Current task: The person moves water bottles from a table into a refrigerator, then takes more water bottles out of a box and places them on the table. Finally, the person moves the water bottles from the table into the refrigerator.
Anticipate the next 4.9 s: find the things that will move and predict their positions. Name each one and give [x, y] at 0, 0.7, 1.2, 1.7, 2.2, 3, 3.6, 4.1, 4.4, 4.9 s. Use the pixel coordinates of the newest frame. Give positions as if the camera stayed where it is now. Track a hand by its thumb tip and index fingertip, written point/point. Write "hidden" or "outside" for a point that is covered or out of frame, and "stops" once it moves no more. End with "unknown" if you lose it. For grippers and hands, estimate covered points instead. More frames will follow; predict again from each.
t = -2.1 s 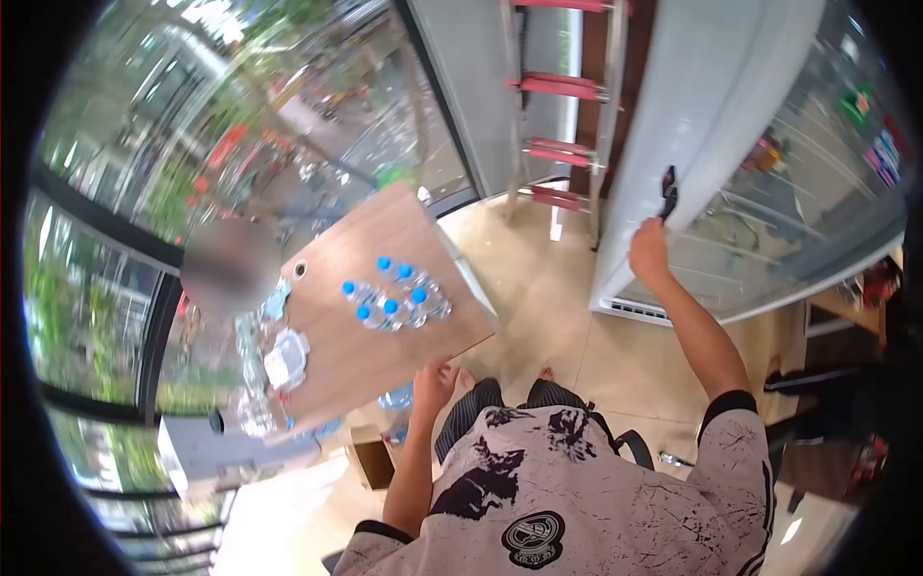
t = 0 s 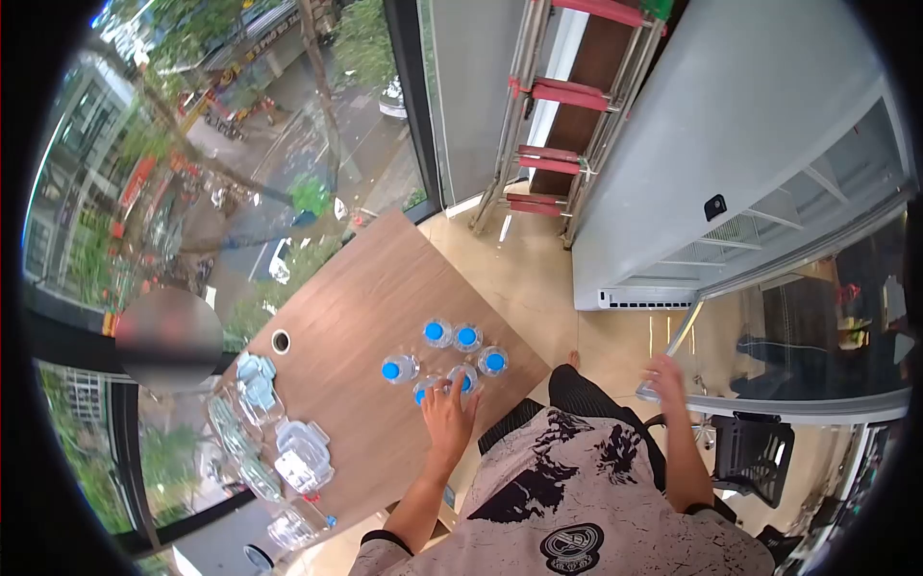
blue-capped water bottle: [492, 361] [492, 363] [676, 338] [758, 334] [775, 271] [748, 199] [738, 207] stops
blue-capped water bottle: [463, 382] [467, 379] [550, 378] [743, 293] [736, 232] [732, 200] stops
blue-capped water bottle: [428, 392] [435, 378] [516, 377] [728, 274] [725, 220] hidden hidden hidden hidden hidden
left hand: [476, 397]/[461, 373] [470, 390]/[461, 368] [550, 391]/[549, 380] [733, 307]/[742, 298] [728, 245]/[734, 236] [729, 207]/[725, 193] [729, 206]/[720, 188] [689, 210]/[683, 197] [697, 198]/[699, 181] [693, 316]/[693, 289]
right hand: [659, 369]/[656, 358] [497, 372]/[504, 354] [687, 342]/[697, 337] [758, 339]/[766, 339] [770, 278]/[776, 280] [734, 206]/[740, 196] [719, 218]/[728, 209] [709, 241]/[725, 236] [715, 254]/[734, 251] [682, 304]/[690, 293]

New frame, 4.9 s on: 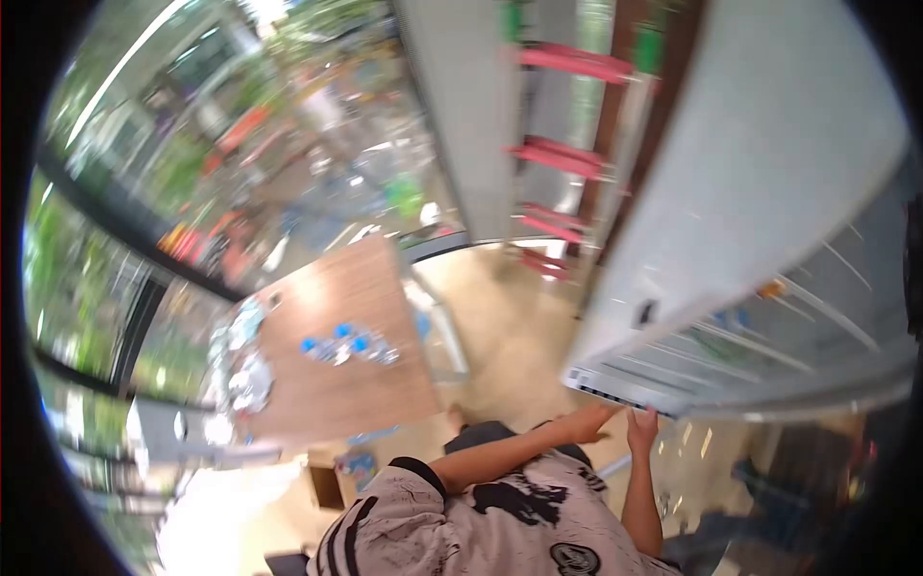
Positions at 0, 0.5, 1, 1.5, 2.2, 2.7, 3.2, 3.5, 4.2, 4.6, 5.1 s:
glass refrigerator door: [772, 482] [772, 482] [772, 482] [772, 482] [772, 482] [772, 482] [772, 482] [772, 482] [772, 482] [772, 482] [792, 516]
blue-capped water bottle: [376, 350] [376, 350] [373, 355] [518, 417] [652, 486] [724, 428] [742, 357] [729, 347] stops
blue-capped water bottle: [358, 338] [358, 338] [357, 337] [371, 351] [666, 407] [704, 356] [703, 344] stops
blue-capped water bottle: [326, 350] [321, 350] [338, 340] [346, 341] [648, 378] [693, 340] [690, 331] [694, 324] [685, 325] [694, 330] hidden
left hand: [605, 429]/[621, 401] [334, 354]/[314, 334] [355, 344]/[349, 319] [371, 361]/[366, 343] [650, 421]/[659, 410] [705, 363]/[713, 351] [704, 348]/[713, 333] [710, 344]/[716, 323] [673, 340]/[694, 316] [599, 430]/[630, 398] [441, 392]/[448, 362]
right hand: [626, 413]/[644, 405] [371, 370]/[381, 346] [372, 358]/[376, 346] [517, 420]/[534, 413] [659, 490]/[672, 492] [719, 429]/[730, 430] [739, 358]/[751, 354] [725, 346]/[737, 341] [660, 429]/[673, 439] [592, 524]/[577, 530] [603, 540]/[623, 550]

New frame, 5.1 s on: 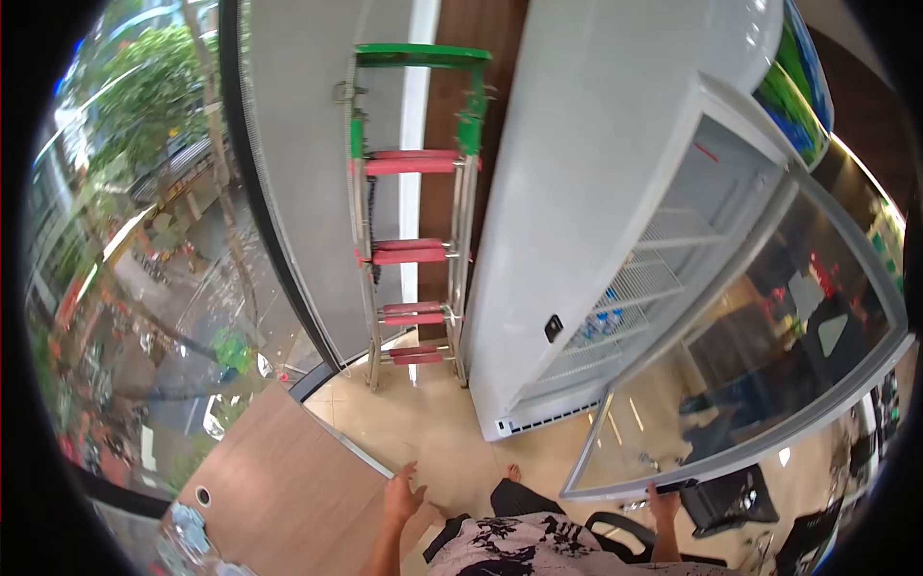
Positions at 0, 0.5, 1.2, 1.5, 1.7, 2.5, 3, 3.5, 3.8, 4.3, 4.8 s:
glass refrigerator door: [750, 353] [707, 306] [646, 260] [627, 265] stops
left hand: [429, 491]/[417, 463] [440, 502]/[424, 481] [477, 482]/[449, 467] [461, 496]/[419, 494] [453, 528]/[401, 527] [450, 522]/[399, 522] outside outside outside outside outside
right hand: [644, 489]/[664, 484] [589, 419]/[614, 396] [540, 368]/[584, 364] [535, 373]/[575, 368] [537, 385]/[578, 369] [517, 455]/[519, 434] [469, 542]/[438, 527] [404, 556]/[376, 536] [374, 552]/[347, 534] [369, 530]/[354, 509] [366, 546]/[356, 519]

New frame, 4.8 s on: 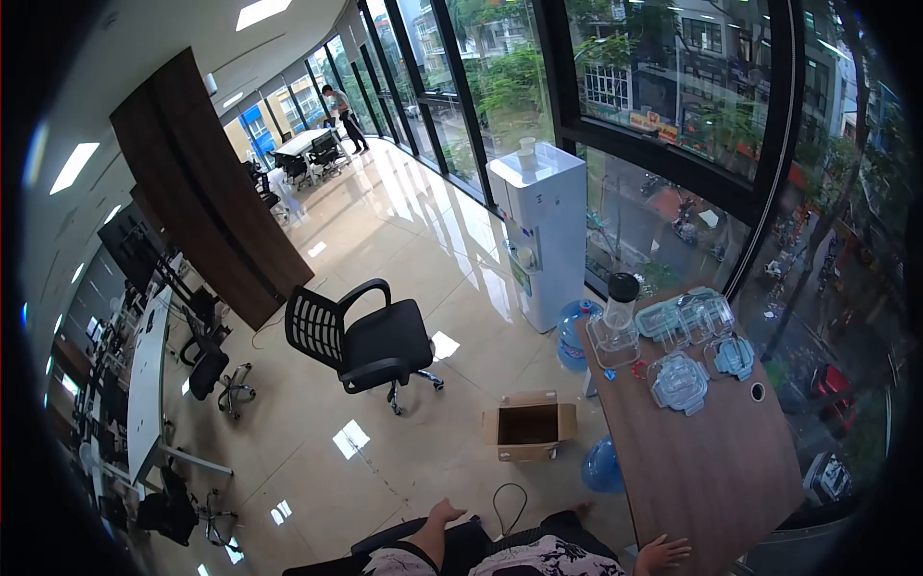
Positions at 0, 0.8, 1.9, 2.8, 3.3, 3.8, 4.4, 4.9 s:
left hand: [470, 512]/[450, 502] [537, 513]/[525, 500] [503, 546]/[502, 532] unknown

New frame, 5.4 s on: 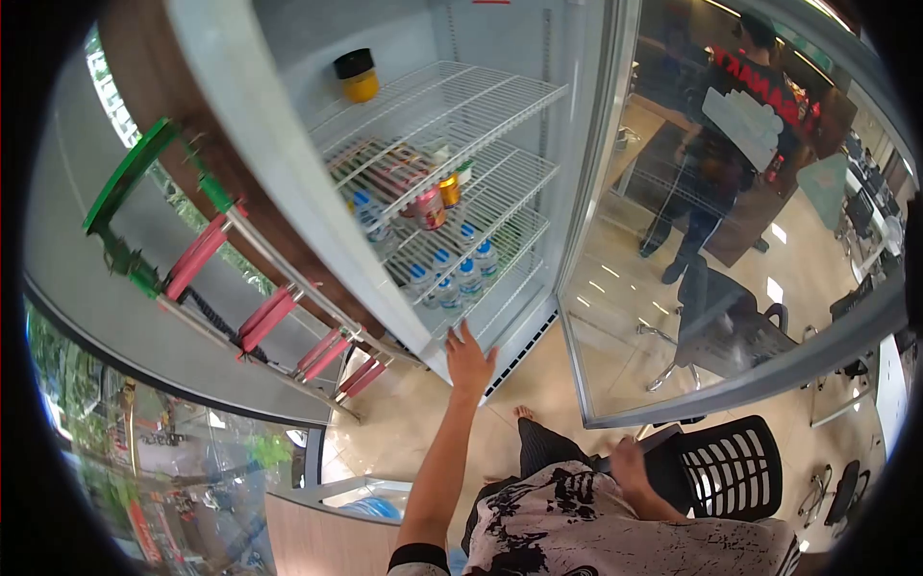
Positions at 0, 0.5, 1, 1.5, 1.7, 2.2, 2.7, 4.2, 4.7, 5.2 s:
blue-capped water bottle: [486, 258] [494, 258] [488, 264] [495, 348] [456, 441] [349, 566] outside stops
blue-capped water bottle: [469, 276] [469, 281] [471, 290] [459, 433] [408, 522] outside stops
blue-capped water bottle: [447, 292] [448, 299] [455, 310] [403, 462] [385, 514] outside outside hidden hidden hidden
left hand: [495, 348]/[462, 320] [474, 274]/[451, 260] [494, 300]/[483, 284] [473, 439]/[448, 428] [423, 523]/[399, 519] outside outside [500, 448]/[473, 430] [469, 295]/[436, 272] [452, 265]/[433, 253]
right hand: [602, 441]/[615, 428] [483, 269]/[498, 252] [490, 268]/[488, 249] [498, 355]/[484, 337] [464, 442]/[443, 432] [351, 568]/[334, 560] outside/[324, 575] [581, 409]/[595, 385] [507, 311]/[518, 296] [463, 251]/[467, 232]

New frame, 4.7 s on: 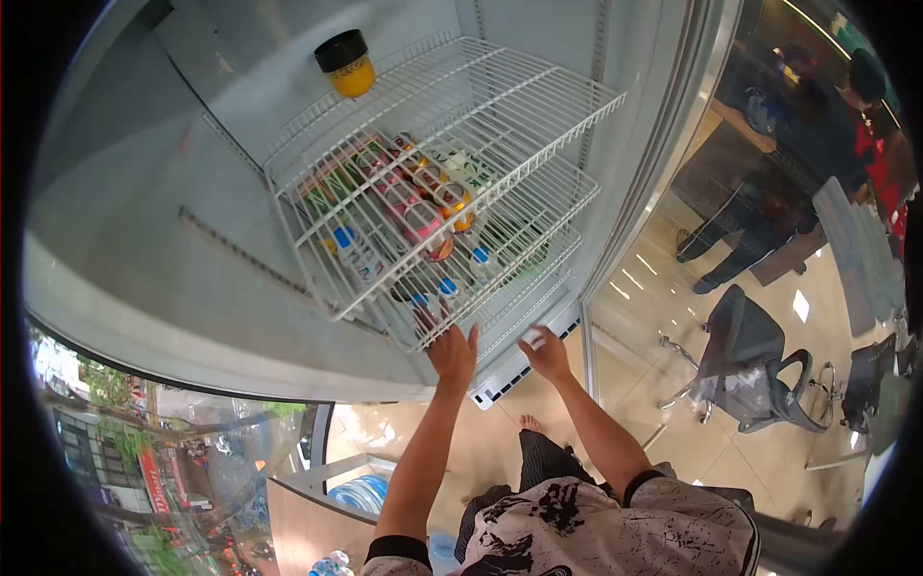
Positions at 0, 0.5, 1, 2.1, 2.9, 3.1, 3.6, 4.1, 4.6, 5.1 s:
glass refrigerator door: [764, 259] [764, 259] [764, 259] hidden hidden hidden [679, 207] [714, 192] [658, 185] [494, 166]
blue-capped water bottle: [482, 264] [482, 263] [517, 295] [380, 547] [349, 572] stops
blue-capped water bottle: [450, 294] [456, 290] [496, 319] outside outside stops
blue-capped water bottle: [421, 308] [429, 306] [465, 336] outside outside outside outside outside outside outside
left hand: [476, 331]/[441, 305] [461, 292]/[440, 279] [499, 337]/[494, 323] outside outside outside outside outside outside outside
right hand: [518, 346]/[533, 328] [476, 275]/[482, 253] [507, 304]/[514, 279] [386, 547]/[369, 533] outside/[334, 564] outside/[346, 552] [548, 474]/[568, 467] [583, 453]/[605, 435] [530, 432]/[544, 424] [453, 383]/[469, 380]

